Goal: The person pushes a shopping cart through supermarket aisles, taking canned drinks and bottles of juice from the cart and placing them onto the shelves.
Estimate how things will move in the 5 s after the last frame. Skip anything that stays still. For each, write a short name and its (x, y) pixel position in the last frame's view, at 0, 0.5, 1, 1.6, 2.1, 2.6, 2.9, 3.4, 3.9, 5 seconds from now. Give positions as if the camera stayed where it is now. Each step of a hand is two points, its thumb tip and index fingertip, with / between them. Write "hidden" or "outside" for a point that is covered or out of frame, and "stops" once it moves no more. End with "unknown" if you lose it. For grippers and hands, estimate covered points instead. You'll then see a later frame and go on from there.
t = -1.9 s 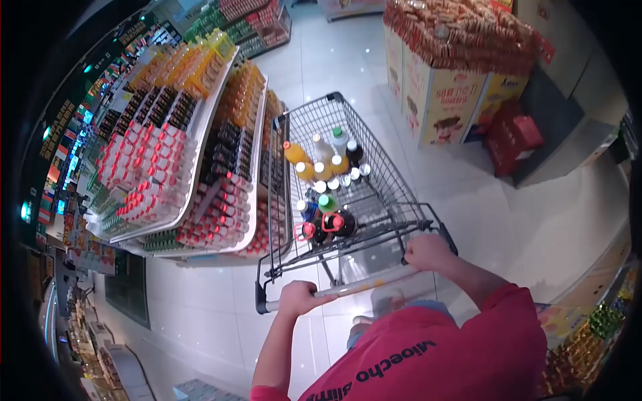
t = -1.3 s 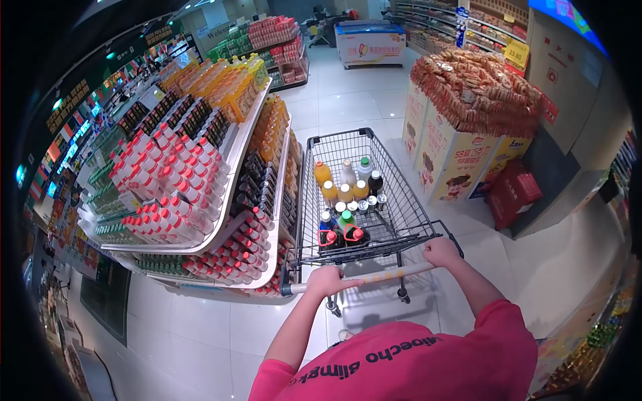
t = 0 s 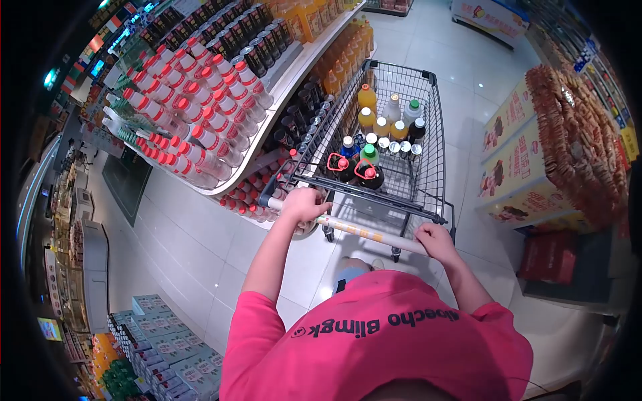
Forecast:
wire shopping cart: (381, 150) (369, 139) (364, 138) (368, 149) (362, 157) (371, 150) stops
black drink can: hidden hidden hidden (385, 167) (385, 167) (385, 167) (385, 167) (385, 167) (378, 176) (379, 93)
left hand: (331, 206)/(317, 207) (322, 196)/(310, 197) (311, 187)/(303, 190) (380, 209)/(376, 206) (381, 209)/(377, 206) (391, 188)/(380, 184) (413, 146)/(399, 145) (393, 177)/(379, 183) (383, 186)/(376, 192) (387, 91)/(372, 81)
right hand: (415, 230)/(417, 238) (409, 221)/(411, 229) (396, 219)/(398, 227) (435, 230)/(436, 229) (440, 226)/(439, 226) (453, 143)/(452, 144) (438, 112)/(437, 113) (420, 115)/(420, 116) (414, 118)/(413, 117) (387, 103)/(367, 99)

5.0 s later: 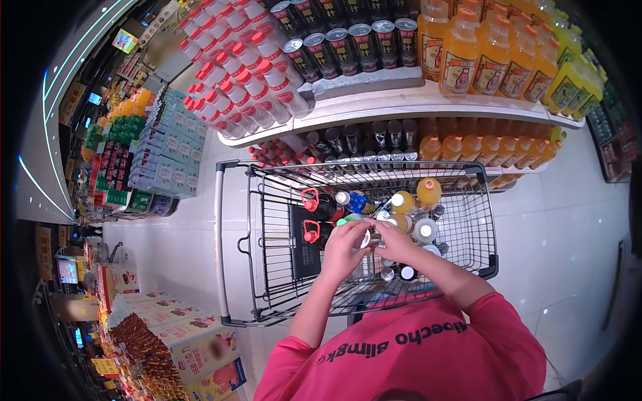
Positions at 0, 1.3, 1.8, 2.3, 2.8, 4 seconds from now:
black drink can: (367, 239) (310, 84) hidden hidden hidden (307, 90)
black drink can: (387, 260) (387, 260) (387, 260) (387, 260) (388, 260) (362, 318)
left hand: (367, 251)/(368, 226) (311, 80)/(304, 64) (309, 92)/(309, 76) (368, 205)/(367, 198) (393, 268)/(380, 258) (340, 321)/(343, 307)
right hand: (375, 249)/(368, 222) (386, 279)/(383, 275) (392, 282)/(391, 280) (406, 277)/(404, 274) (409, 280)/(407, 277) (375, 331)/(374, 304)

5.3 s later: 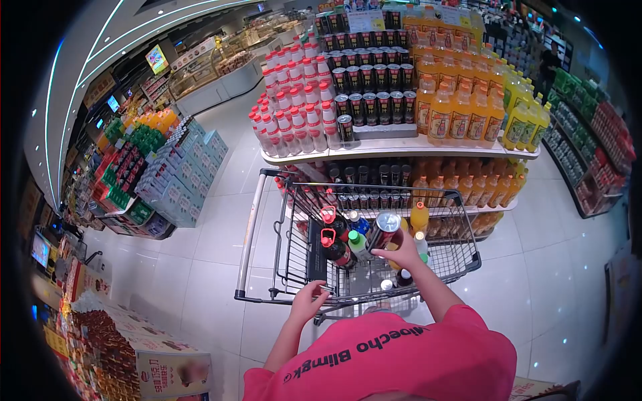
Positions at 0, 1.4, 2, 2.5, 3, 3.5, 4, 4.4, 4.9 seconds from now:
black drink can: (383, 232) (361, 126) (361, 126) hidden hidden hidden (361, 127) stops
black drink can: (386, 286) (386, 286) (386, 286) (385, 284) (375, 277) (361, 266) (389, 271) (436, 257) (439, 252)
left hand: (328, 294)/(324, 284) (349, 286)/(343, 287) (348, 285)/(344, 287) (326, 292)/(325, 288) (317, 317)/(314, 311) (330, 297)/(321, 282) (378, 287)/(386, 277) (445, 277)/(439, 261) (446, 266)/(436, 250)
right hand: (375, 254)/(382, 226) (360, 139)/(367, 126) (366, 138)/(373, 124) (382, 276)/(373, 272) (382, 291)/(381, 287) (373, 260)/(366, 251) (400, 261)/(392, 241) (450, 271)/(438, 244) (445, 261)/(440, 242)

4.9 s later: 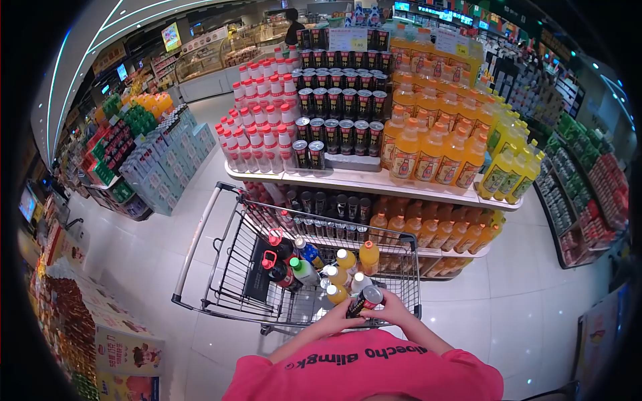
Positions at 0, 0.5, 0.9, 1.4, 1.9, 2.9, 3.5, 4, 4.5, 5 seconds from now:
black drink can: (365, 303) (347, 187) (341, 148) (332, 153) stops
black drink can: (325, 283) (325, 283) (325, 283) (325, 283) (325, 283) (324, 281) (303, 278) (304, 332) (248, 350) (250, 346)
left hand: (363, 321)/(360, 301) (322, 304)/(318, 293) (320, 317)/(319, 310) (320, 315)/(320, 311) (320, 314)/(321, 311) (329, 289)/(323, 280) (295, 279)/(287, 280) (291, 326)/(285, 326) (246, 364)/(236, 341) (248, 359)/(239, 338)
right hand: (363, 316)/(364, 296) (343, 195)/(356, 176) (335, 149)/(349, 138) (325, 157)/(339, 143) (329, 165)/(345, 148) (365, 320)/(364, 317) (360, 309)/(358, 299) (321, 347)/(316, 322) (269, 365)/(260, 342) (265, 360)/(259, 340)

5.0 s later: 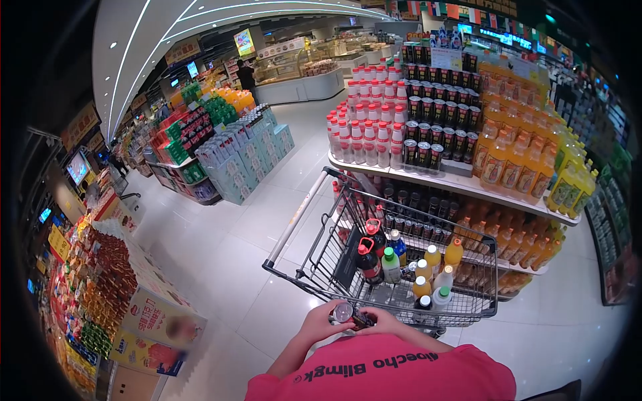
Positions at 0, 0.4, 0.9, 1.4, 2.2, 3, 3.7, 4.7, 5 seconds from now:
black drink can: (351, 316) (393, 297) (433, 280) (442, 261) (453, 155) (450, 162) stops
black drink can: (414, 264) (414, 264) (414, 264) (414, 264) (414, 264) (414, 264) (412, 265) (437, 270) (429, 290)
left hand: (352, 326)/(345, 304) (398, 310)/(392, 285) (442, 293)/(434, 270) (444, 272)/(443, 249) (407, 280)/(401, 279) (396, 288)/(391, 286) (412, 268)/(416, 259) (428, 250)/(421, 250) (433, 285)/(428, 272)
right hand: (359, 335)/(355, 315) (395, 317)/(394, 298) (431, 303)/(429, 285) (440, 280)/(441, 262) (446, 163)/(455, 159) (444, 172)/(453, 170) (454, 276)/(454, 272) (448, 288)/(459, 261) (430, 315)/(434, 286)

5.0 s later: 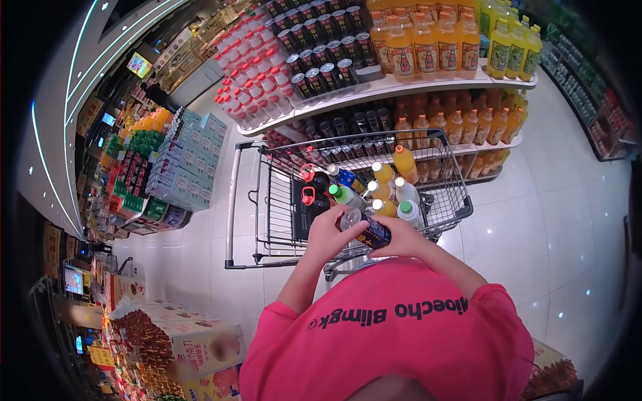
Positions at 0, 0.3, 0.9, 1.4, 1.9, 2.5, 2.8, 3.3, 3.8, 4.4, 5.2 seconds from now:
black drink can: (364, 230) (350, 227) (330, 225) (376, 137) (363, 56) (367, 66) stops
black drink can: (370, 187) (370, 187) (370, 187) (370, 187) (370, 187) (370, 187) (370, 187) (370, 187) (370, 187) (375, 186) (362, 171)
left hand: (360, 226)/(351, 212) (356, 238)/(344, 209) (331, 238)/(327, 208) (347, 192)/(344, 181) (354, 195)/(352, 184) (360, 201)/(357, 194) (362, 204)/(359, 195) (361, 204)/(357, 198) (365, 187)/(363, 184) (372, 191)/(368, 187) (359, 173)/(354, 174)
right hand: (371, 258)/(366, 223) (354, 257)/(350, 223) (341, 246)/(339, 226) (368, 154)/(374, 141) (356, 64)/(368, 52) (361, 75)/(371, 65) (363, 78)/(371, 67) (364, 79)/(372, 62) (414, 195)/(414, 191) (416, 215)/(414, 210) (414, 216)/(413, 213)

